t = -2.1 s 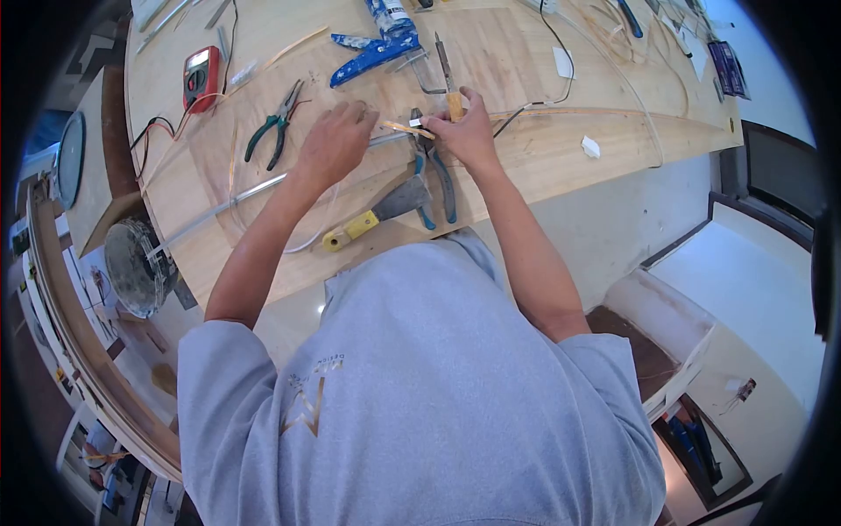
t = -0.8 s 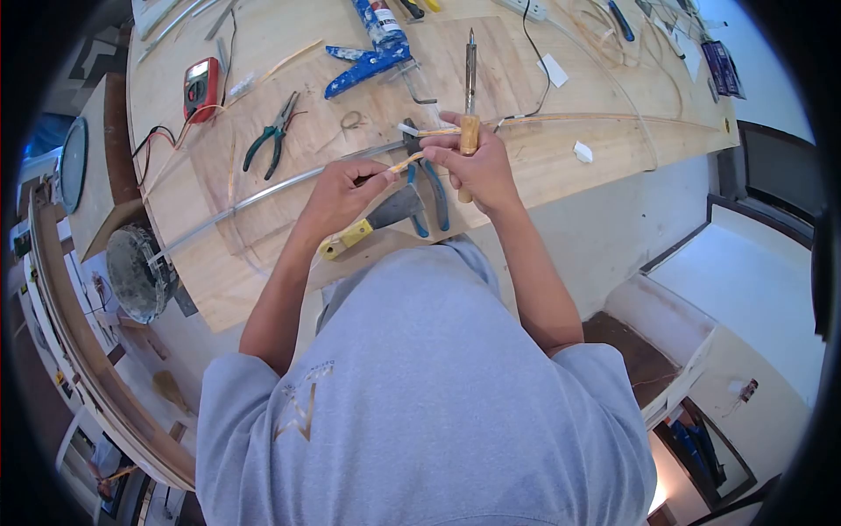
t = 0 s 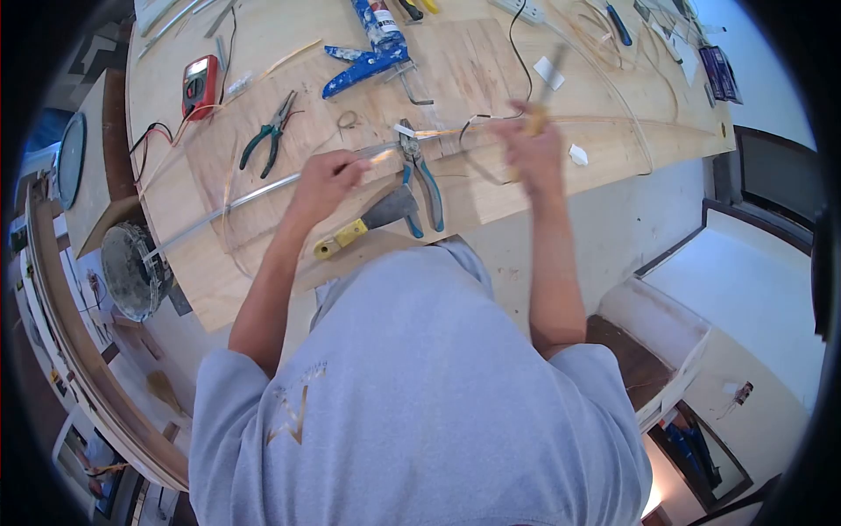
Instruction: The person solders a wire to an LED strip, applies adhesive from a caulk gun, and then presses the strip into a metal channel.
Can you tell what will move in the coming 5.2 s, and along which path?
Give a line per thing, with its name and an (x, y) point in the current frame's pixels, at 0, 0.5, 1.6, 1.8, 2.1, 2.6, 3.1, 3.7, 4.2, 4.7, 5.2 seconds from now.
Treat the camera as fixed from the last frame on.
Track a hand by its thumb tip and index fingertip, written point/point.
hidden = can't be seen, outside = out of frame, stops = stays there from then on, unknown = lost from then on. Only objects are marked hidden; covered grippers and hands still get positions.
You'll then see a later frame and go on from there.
soldering iron with wooden handle: (539, 110) (405, 109) (409, 119) (408, 119) (406, 119) (404, 118) (404, 111) stops
orange flexible LED strip: (373, 159) (383, 149) (394, 137) (394, 138) (394, 138) (394, 139) (388, 143) (390, 141) (401, 137) stops
left hand: (370, 167)/(369, 175) (377, 153)/(379, 159) (387, 137)/(378, 150) (389, 135)/(379, 148) (388, 136)/(378, 148) (388, 137)/(381, 147) (400, 135)/(396, 142) (398, 133)/(396, 140) (400, 131)/(397, 131) (401, 131)/(397, 133) (406, 131)/(397, 140)
right hand: (485, 127)/(499, 109) (411, 136)/(413, 124) stops

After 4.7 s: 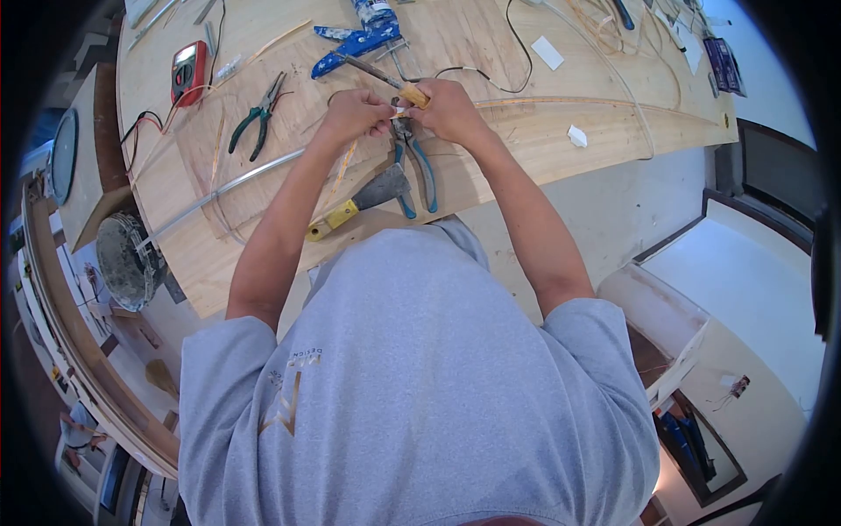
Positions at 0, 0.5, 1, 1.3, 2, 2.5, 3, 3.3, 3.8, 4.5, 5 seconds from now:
soldering iron with wooden handle: (398, 87) (400, 85) (436, 61) (440, 59) (425, 81) (430, 88) (430, 91) (423, 93) (426, 101) (427, 103) (427, 96)
right hand: (408, 115)/(407, 103) (407, 112)/(407, 102) (431, 86)/(431, 77) (423, 85)/(427, 83) (411, 108)/(419, 104) (415, 113)/(425, 110) (414, 115)/(423, 109) (413, 116)/(425, 111) (416, 123)/(427, 118) (416, 125)/(426, 122) (412, 120)/(418, 121)

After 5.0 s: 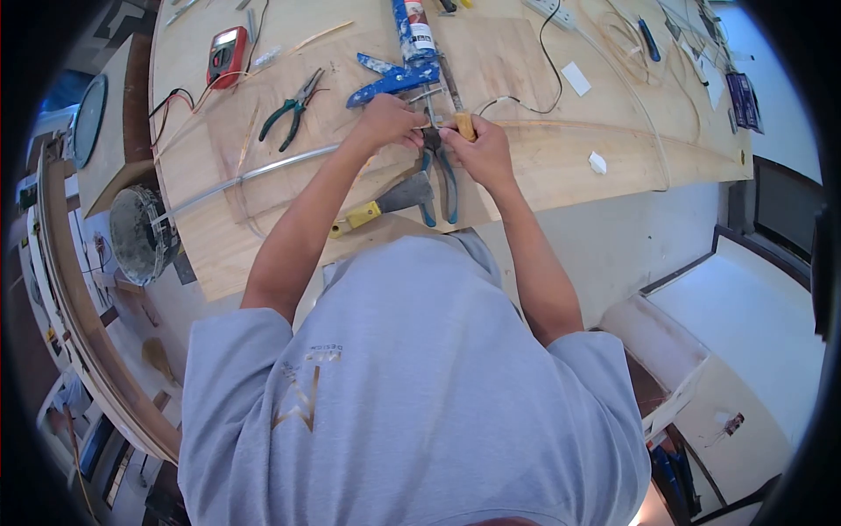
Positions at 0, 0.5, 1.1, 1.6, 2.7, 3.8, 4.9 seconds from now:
soldering iron with wooden handle: (460, 109) (528, 83) (569, 70) (582, 68) (607, 92) (544, 37) (540, 37)
blue caulk gun with adhesive tube: (419, 57) (444, 30) (472, 25) (478, 26) (478, 26) (478, 26) (478, 19)
right hand: (443, 131)/(449, 133) (495, 92)/(496, 94) (536, 74)/(536, 78) (560, 77)/(563, 81) (605, 108)/(614, 95) (549, 52)/(555, 38) (457, 63)/(462, 70)

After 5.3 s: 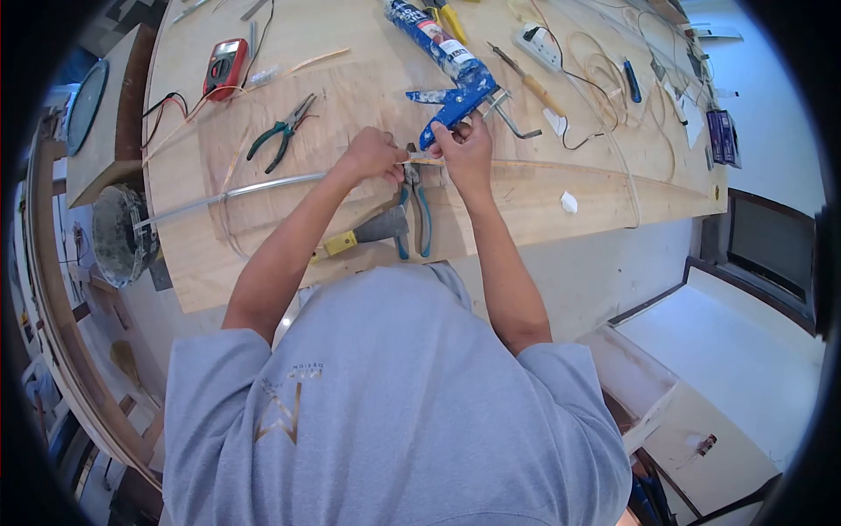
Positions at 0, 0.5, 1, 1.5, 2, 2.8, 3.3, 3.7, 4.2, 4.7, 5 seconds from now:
blue caulk gun with adhesive tube: (467, 72) (426, 72) (417, 74) (424, 69) stops
left hand: (407, 155)/(400, 163) (407, 155)/(400, 162) (408, 156)/(400, 161) (407, 156)/(399, 162) (406, 156)/(400, 161) (406, 155)/(399, 161) (408, 155)/(400, 163) (407, 156)/(401, 161) (395, 160)/(399, 152) (394, 159)/(398, 150) (394, 156)/(398, 144)
right hand: (435, 125)/(451, 112) (411, 138)/(426, 124) stops

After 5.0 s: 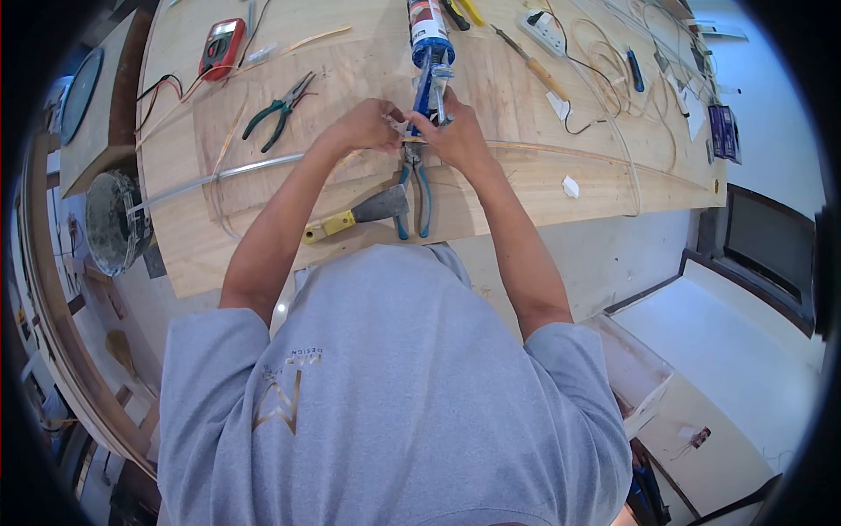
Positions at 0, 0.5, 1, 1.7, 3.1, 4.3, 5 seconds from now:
orange flexible LED strip: (407, 139) (384, 140) (384, 140) (384, 140) (393, 143) (396, 137) (398, 137)
left hand: (395, 134)/(399, 123) (409, 47)/(402, 50) (445, 37)/(434, 49) (447, 37)/(434, 48) (391, 150)/(391, 139) (399, 143)/(403, 127) (404, 144)/(406, 128)
right hand: (408, 116)/(432, 102) (410, 117)/(434, 103) (411, 116)/(432, 101) (442, 136)/(457, 101) (429, 96)/(465, 62) (418, 98)/(452, 68) (420, 98)/(455, 68)

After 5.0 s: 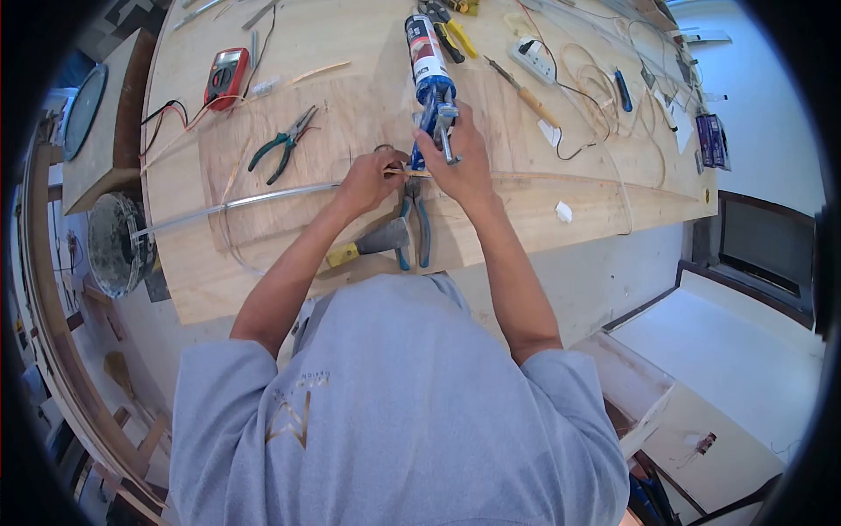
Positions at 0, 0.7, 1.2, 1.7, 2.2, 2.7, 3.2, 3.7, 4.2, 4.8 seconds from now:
blue caulk gun with adhesive tube: (434, 85) (439, 88) (438, 88) (436, 88) (433, 84) (420, 107) (422, 119) (422, 119) (422, 116) (426, 111)
right hand: (420, 135)/(451, 104) (426, 135)/(452, 110) (419, 137)/(443, 120) (418, 137)/(442, 120) (439, 138)/(453, 109) (450, 148)/(443, 114) (462, 157)/(447, 131) (459, 158)/(443, 129) (462, 161)/(444, 131) (476, 150)/(459, 123)

